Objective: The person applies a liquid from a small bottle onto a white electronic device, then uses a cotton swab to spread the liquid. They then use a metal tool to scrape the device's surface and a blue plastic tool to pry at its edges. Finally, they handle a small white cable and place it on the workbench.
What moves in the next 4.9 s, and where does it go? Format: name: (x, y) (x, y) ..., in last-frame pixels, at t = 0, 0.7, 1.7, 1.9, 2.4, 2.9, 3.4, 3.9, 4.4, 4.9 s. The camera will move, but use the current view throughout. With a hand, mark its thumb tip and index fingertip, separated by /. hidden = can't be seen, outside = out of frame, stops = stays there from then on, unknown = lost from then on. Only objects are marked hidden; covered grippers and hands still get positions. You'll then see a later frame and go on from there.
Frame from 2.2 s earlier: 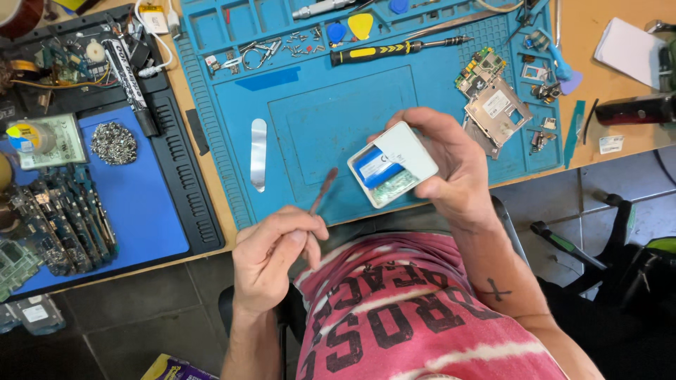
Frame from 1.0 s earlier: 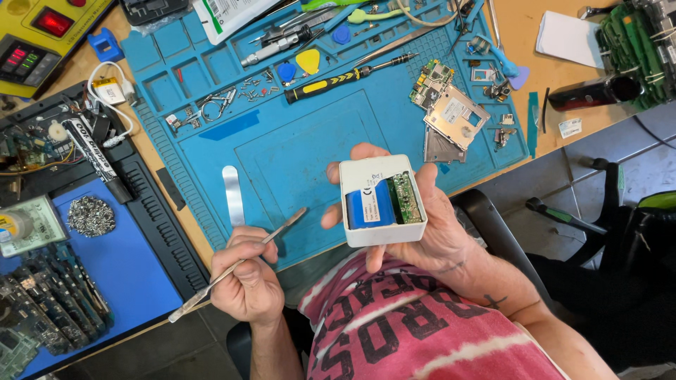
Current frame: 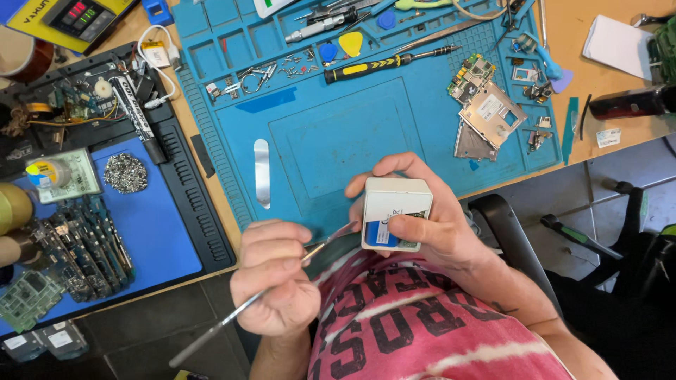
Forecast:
white electronic device with blue battery: (396, 213) (395, 220) (428, 174) (426, 174) (446, 164) (413, 171) (327, 167) (320, 156) stops
metal spudger: (264, 292) (254, 313) (367, 156) (347, 183) stops
blue-handled pry pick: (382, 5) (382, 5) (382, 5) (382, 5) (389, 24) (285, 212) (236, 276) (263, 243) (287, 219) (285, 216)
left hand: (276, 292)/(290, 265) (284, 304)/(302, 271) (374, 162)/(364, 159) (369, 86)/(359, 94) (333, 58)/(345, 54) (325, 208)/(308, 207) (275, 235)/(265, 247) (291, 199)/(280, 210) (297, 174)/(289, 190) (296, 172)/(288, 189)
right hand: (394, 223)/(376, 176) (389, 229)/(377, 177) (417, 186)/(419, 130) (414, 186)/(413, 132) (443, 169)/(431, 124) (416, 176)/(394, 148) (309, 158)/(292, 130) (317, 186)/(304, 124) (314, 183)/(313, 125) (314, 175)/(311, 125)

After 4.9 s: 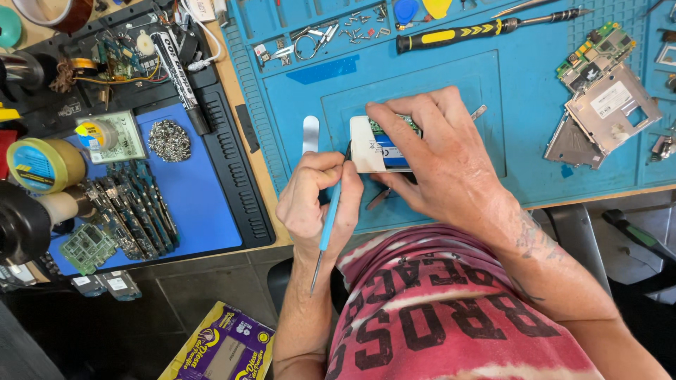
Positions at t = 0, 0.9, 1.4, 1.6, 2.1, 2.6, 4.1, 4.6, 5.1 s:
blue-handled pry pick: (331, 216) (337, 214) (335, 214) (335, 215) (324, 212) (289, 208) (330, 216) (328, 211) (319, 201)
left hand: (347, 164)/(336, 183) (347, 159)/(343, 168) (344, 160)/(340, 173) (345, 161)/(341, 175) (345, 159)/(339, 169) (329, 156)/(326, 169) (354, 161)/(345, 181) (354, 154)/(345, 177) (354, 150)/(346, 171)
right hand: (365, 165)/(370, 109) (379, 152)/(372, 108) (394, 155)/(371, 107) (391, 155)/(372, 107) (370, 158)/(369, 109) (366, 172)/(369, 110) (368, 162)/(386, 122) stops

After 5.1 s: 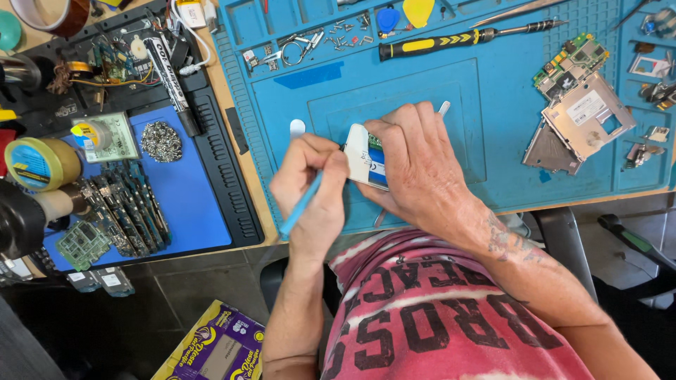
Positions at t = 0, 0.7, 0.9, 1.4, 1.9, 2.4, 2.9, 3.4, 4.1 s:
white electronic device with blue battery: (367, 157) (362, 158) (361, 158) (385, 145) (462, 135) (442, 166) (209, 93) hidden hidden
blue-handled pry pick: (301, 204) (268, 194) (264, 235) (319, 169) (341, 166) stops
left hand: (339, 154)/(330, 175) (329, 158)/(314, 172) (316, 168)/(307, 185) (335, 194)/(320, 201) (334, 199)/(315, 190) (429, 226)/(400, 140) (165, 97)/(171, 71) unknown
right hand: (355, 163)/(372, 127) (349, 166)/(363, 128) (349, 169)/(361, 124) (361, 172)/(369, 129) (426, 164)/(449, 115) (422, 206)/(426, 142) (390, 202)/(382, 146) (414, 170)/(404, 145) (417, 167)/(415, 163)

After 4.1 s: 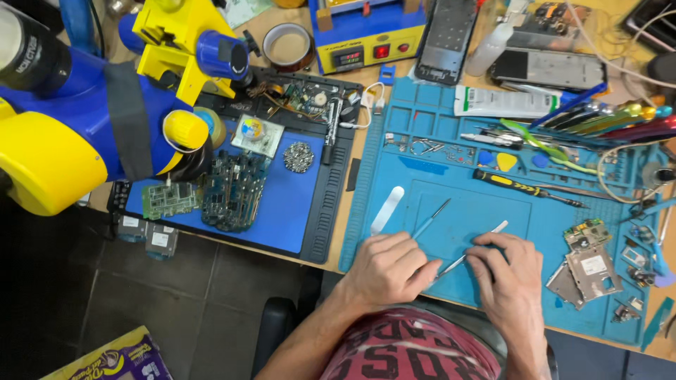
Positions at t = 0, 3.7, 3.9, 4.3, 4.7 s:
left hand: (440, 256)/(408, 272) (419, 271)/(398, 279) (425, 271)/(403, 277) stops

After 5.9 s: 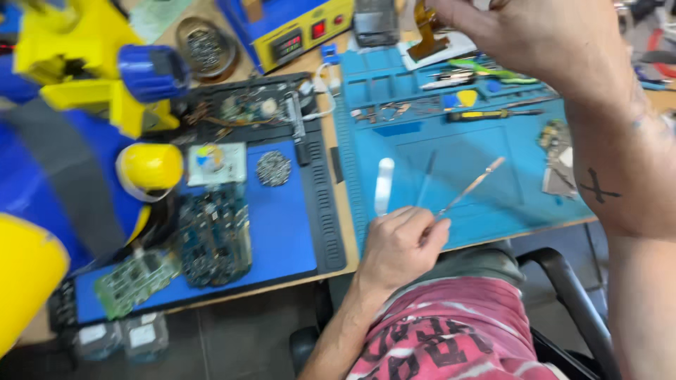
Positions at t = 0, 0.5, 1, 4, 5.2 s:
left hand: (438, 218)/(419, 240) (431, 218)/(412, 240) (435, 221)/(415, 244) (401, 255)/(395, 271) (434, 211)/(428, 214)

